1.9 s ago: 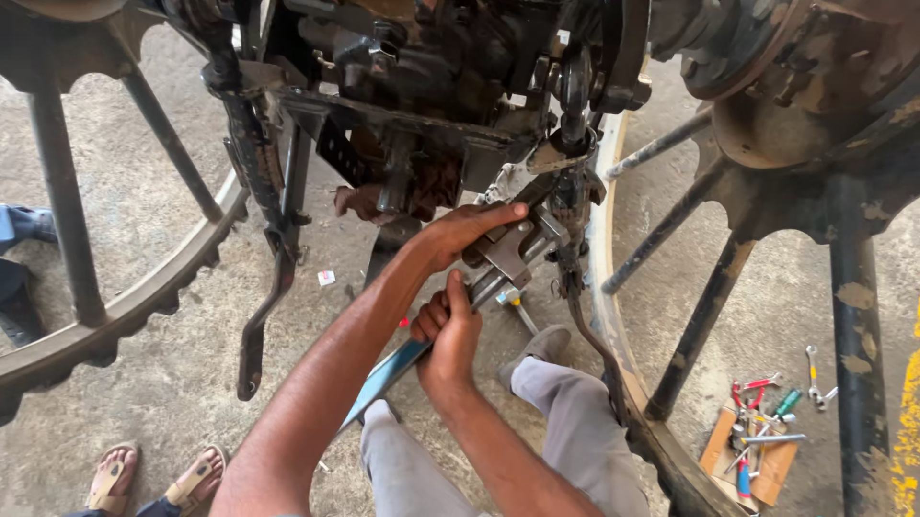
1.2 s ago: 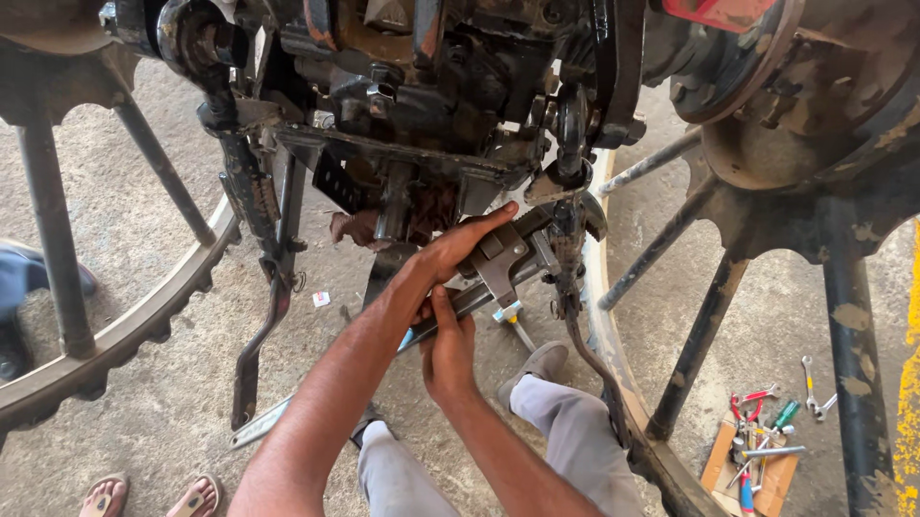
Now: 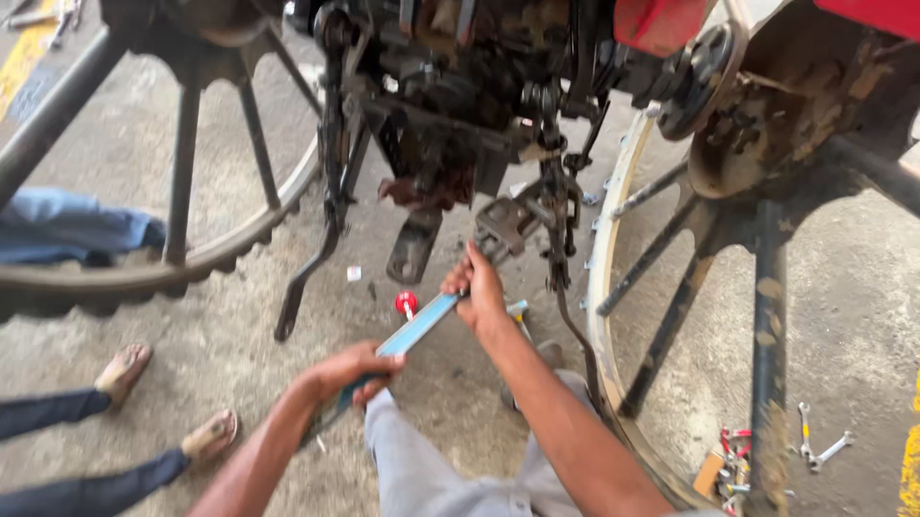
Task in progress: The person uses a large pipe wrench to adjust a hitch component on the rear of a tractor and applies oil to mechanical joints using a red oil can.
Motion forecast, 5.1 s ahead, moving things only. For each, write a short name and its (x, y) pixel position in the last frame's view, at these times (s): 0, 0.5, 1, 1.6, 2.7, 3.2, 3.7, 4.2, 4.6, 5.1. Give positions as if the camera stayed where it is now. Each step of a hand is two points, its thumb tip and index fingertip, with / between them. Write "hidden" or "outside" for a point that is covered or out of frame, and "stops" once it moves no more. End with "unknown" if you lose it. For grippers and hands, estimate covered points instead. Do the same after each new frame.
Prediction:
large pipe wrench with blue handle: (434, 312) (446, 344) (457, 333) (524, 364) (598, 348) (643, 340) (690, 332) (724, 355) (730, 345) (668, 339)
left hand: (404, 361)/(389, 379) (427, 385)/(412, 409) (379, 434)/(375, 464) (479, 491)/outside (585, 461)/(618, 466) (627, 457)/(662, 471) (777, 433)/(795, 432) (774, 428)/(806, 454) (791, 419)/(811, 451) (738, 410)/(759, 424)
right hand: (474, 242)/(472, 265) (473, 287)/(464, 307) (421, 351)/(411, 365) (486, 411)/(493, 424) outside outside outside outside outside outside

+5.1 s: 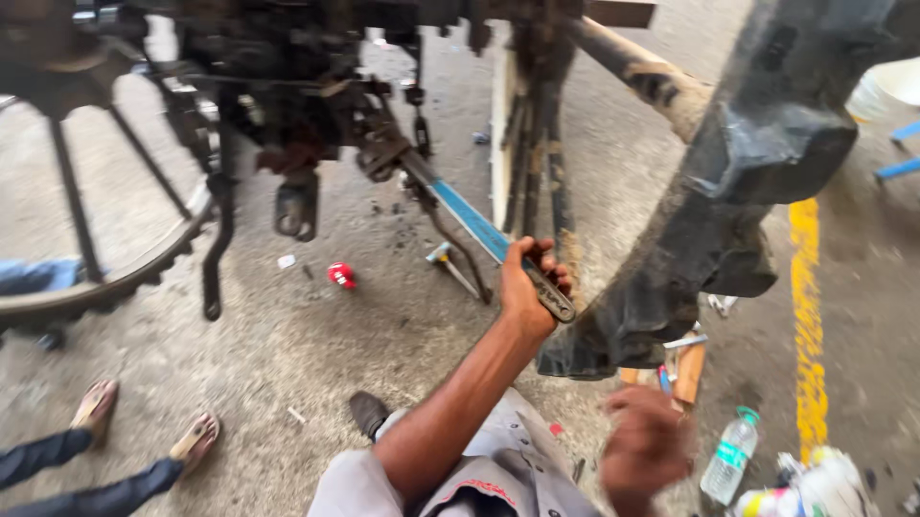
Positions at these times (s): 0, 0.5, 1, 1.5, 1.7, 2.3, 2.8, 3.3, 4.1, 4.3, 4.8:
large pipe wrench with blue handle: (451, 201) (420, 234) (405, 209) (380, 225) (399, 250) (396, 258) (401, 245) (436, 239) (496, 197) (514, 184) (526, 164)
dark curved hitch link arm: (443, 233) (443, 233) (443, 233) (417, 242) (419, 251) (422, 245) (420, 249) (420, 249) (420, 245) (419, 243) (428, 246)
left hand: (526, 243)/(543, 248) (463, 254)/(478, 269) (423, 280)/(432, 278) (448, 309)/(449, 295) (435, 324)/(436, 308) (435, 322)/(439, 307) (422, 324)/(419, 318) (416, 327)/(414, 319) (430, 322)/(427, 314) (432, 321)/(429, 314) (449, 315)/(446, 308)
right hand: (632, 404)/(624, 366) (504, 341)/(515, 316) (500, 296)/(494, 287) (454, 339)/(450, 327) (441, 373)/(454, 355) (406, 408)/(425, 407) (419, 345)/(432, 348) (464, 325)/(472, 333) (563, 251)/(577, 253) (584, 231)/(605, 239) (596, 197)/(621, 203)

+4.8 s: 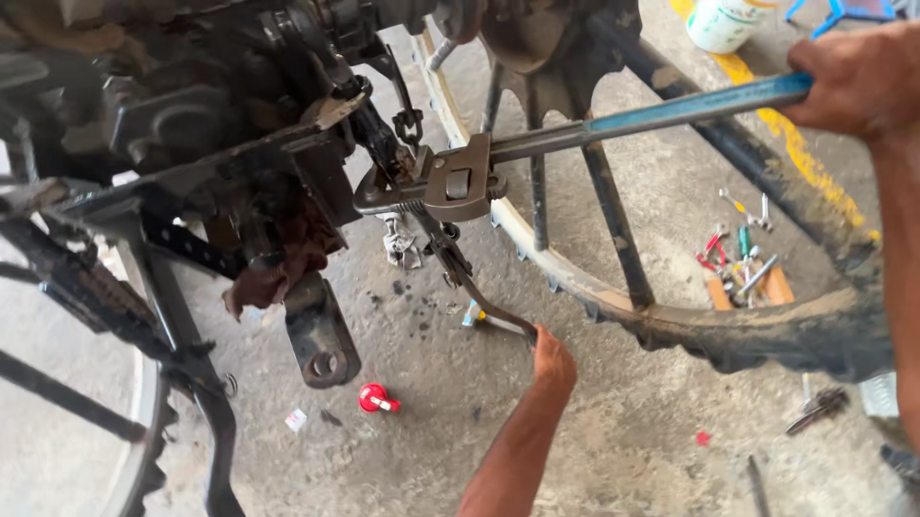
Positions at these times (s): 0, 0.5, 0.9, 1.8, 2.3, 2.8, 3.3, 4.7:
large pipe wrench with blue handle: (618, 125) (638, 117) (617, 119) (616, 142) (627, 99) (620, 56) (597, 47) (576, 113)
dark curved hitch link arm: (486, 306) (496, 307) (486, 307) (482, 307) (509, 302) (548, 269) (551, 259) (514, 299)
left hand: (566, 368)/(553, 363) (569, 359)/(552, 322) (563, 357)/(536, 346) (548, 356)/(533, 344) (583, 340)/(571, 341) (621, 300)/(610, 298) (619, 289)/(606, 290) (522, 147)/(515, 140)
right hand: (760, 102)/(813, 86) (766, 101)/(801, 51) (740, 112)/(778, 56) (747, 149)/(786, 82) outside outside outside outside

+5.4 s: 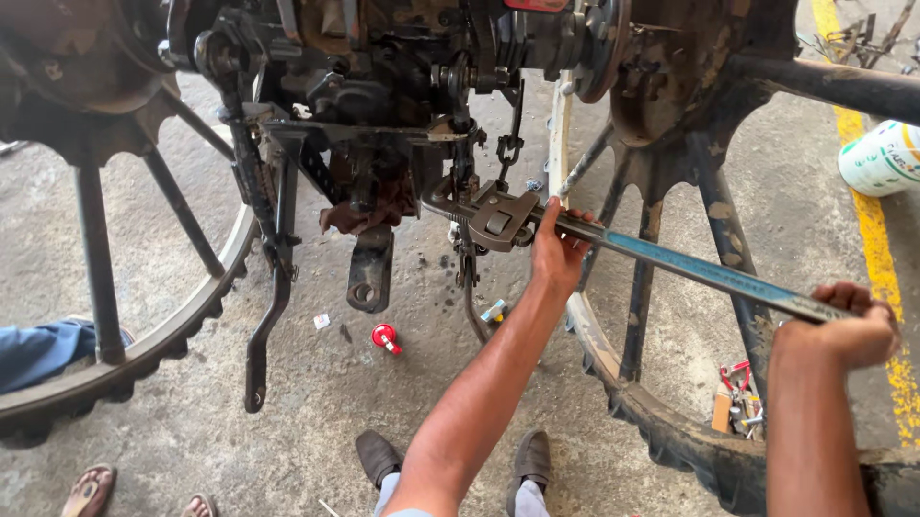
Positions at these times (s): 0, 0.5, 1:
large pipe wrench with blue handle: (632, 248) (606, 298) (455, 366)
left hand: (552, 201)/(563, 210) (530, 217)/(532, 244) (484, 274)/(467, 290)
right hand: (881, 311)/(871, 305) (856, 453)/(828, 427) (465, 509)/(457, 478)

